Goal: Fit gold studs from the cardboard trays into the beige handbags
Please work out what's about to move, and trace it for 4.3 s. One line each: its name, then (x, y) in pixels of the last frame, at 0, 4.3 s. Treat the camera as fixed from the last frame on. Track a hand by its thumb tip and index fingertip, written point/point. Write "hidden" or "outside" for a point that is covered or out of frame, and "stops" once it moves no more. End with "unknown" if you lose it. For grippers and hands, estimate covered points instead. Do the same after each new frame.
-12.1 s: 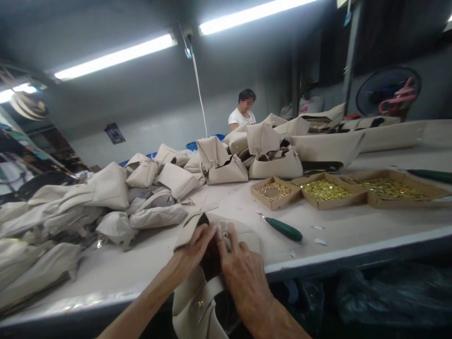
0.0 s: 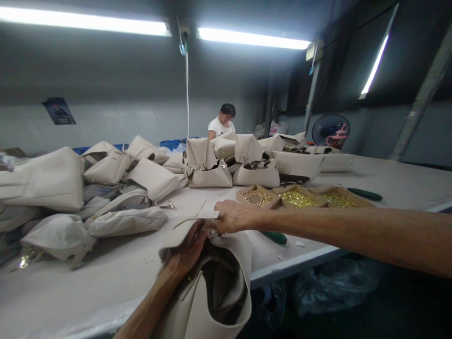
beige leather handbag: (208, 278) (184, 220)
grey-beige zippered inner pouch: (127, 222) (116, 218)
left hand: (209, 224)/(208, 221) (154, 216)/(159, 211)
right hand: (215, 229)/(220, 226) (192, 202)/(180, 208)

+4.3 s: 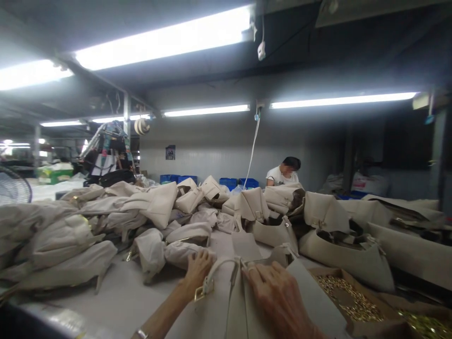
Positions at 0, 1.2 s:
beige leather handbag: (251, 297) (273, 332)
grey-beige zippered inner pouch: (187, 254) (195, 206)
left hand: (211, 264)/(215, 259) (180, 193)/(188, 189)
right hand: (260, 275)/(247, 278) (290, 257)/(283, 271)

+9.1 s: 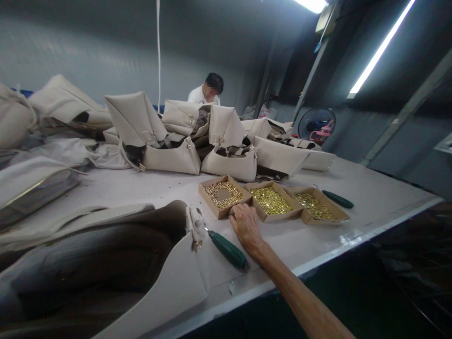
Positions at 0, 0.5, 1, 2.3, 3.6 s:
beige leather handbag: hidden hidden hidden outside (103, 319)
grey-beige zippered inner pouch: hidden hidden hidden outside (86, 299)
small gold fitting: (232, 216) (261, 229) (231, 267) outside hidden
right hand: (233, 215)/(231, 218) (267, 229)/(267, 237) unknown

